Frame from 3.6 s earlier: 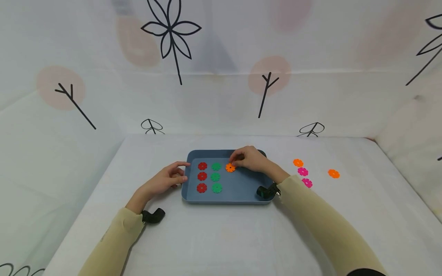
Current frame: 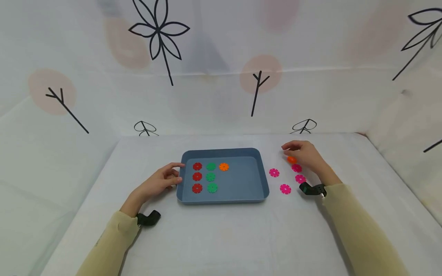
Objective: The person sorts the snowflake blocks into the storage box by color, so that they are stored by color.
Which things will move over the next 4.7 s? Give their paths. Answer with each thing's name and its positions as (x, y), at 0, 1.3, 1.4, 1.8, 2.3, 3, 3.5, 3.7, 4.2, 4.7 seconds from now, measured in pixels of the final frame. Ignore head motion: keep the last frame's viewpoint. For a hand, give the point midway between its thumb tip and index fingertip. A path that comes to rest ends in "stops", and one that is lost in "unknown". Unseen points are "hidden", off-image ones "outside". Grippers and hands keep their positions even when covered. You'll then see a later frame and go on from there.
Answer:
orange snowflake block: (291, 159) (291, 157) (291, 157) (291, 157) (293, 157) (294, 156) (293, 155) (292, 156) (287, 152) (271, 149)
right hand: (290, 151) (298, 156) (297, 156) (298, 157) (297, 155) (297, 157) (298, 155) (299, 153) (297, 150) (280, 148)

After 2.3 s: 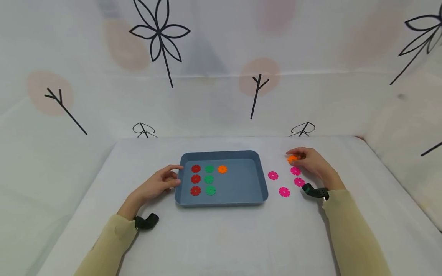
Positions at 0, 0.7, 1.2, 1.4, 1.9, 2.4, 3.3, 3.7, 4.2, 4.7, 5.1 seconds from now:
orange snowflake block: (292, 159) (293, 159) (292, 158) (291, 159) (286, 155) (270, 152) (246, 157) (237, 165) (228, 171) (228, 173) (227, 176)
right hand: (296, 158) (296, 160) (297, 158) (297, 156) (296, 153) (279, 151) (255, 156) (244, 163) (236, 168) (236, 171) (236, 174)

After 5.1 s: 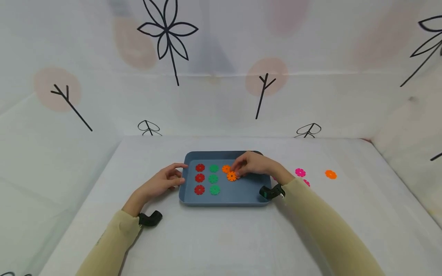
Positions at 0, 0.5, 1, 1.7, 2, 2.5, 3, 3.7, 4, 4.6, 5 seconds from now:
right hand: (240, 174) (239, 173) (240, 172) (239, 171) (241, 164) (269, 155) (318, 157) (336, 168) (337, 172) stops

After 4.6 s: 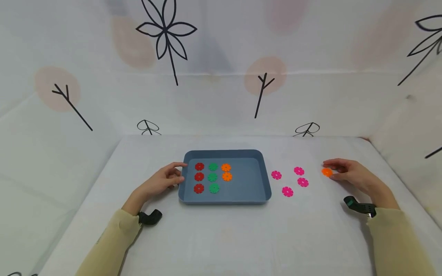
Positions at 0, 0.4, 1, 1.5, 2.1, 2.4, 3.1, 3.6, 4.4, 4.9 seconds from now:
orange snowflake block: (327, 172) (326, 172) (328, 171) (328, 171) (330, 172) (331, 171) (332, 169) (317, 160) (282, 155) (259, 160)
right hand: (334, 171) (333, 171) (333, 172) (333, 173) (336, 172) (337, 171) (338, 165) (324, 157) (289, 156) (267, 161)

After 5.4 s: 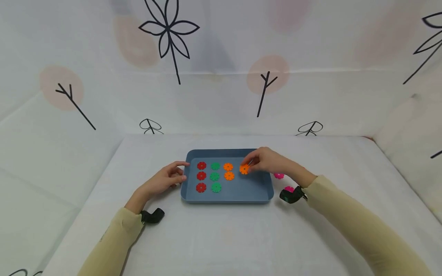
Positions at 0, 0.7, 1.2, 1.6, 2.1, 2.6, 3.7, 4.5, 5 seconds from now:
orange snowflake block: (244, 169) (232, 186) stops
right hand: (251, 169) (239, 185) (239, 185) (238, 185) (237, 183) (235, 182) (297, 161) (307, 169) (308, 170)

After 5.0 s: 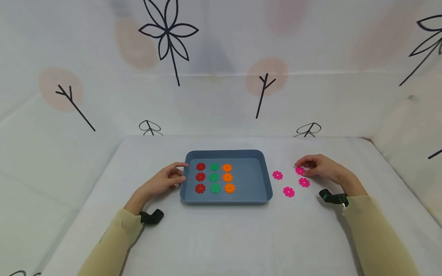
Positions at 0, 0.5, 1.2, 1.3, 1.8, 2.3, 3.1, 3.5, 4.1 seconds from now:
pink snowflake block: (300, 170) (301, 170) (302, 168) (302, 168) (302, 168) (303, 164) (285, 154) (271, 153) (251, 158)
right hand: (306, 171) (306, 171) (305, 171) (305, 170) (307, 166) (309, 160) (294, 153) (280, 151) (258, 156)

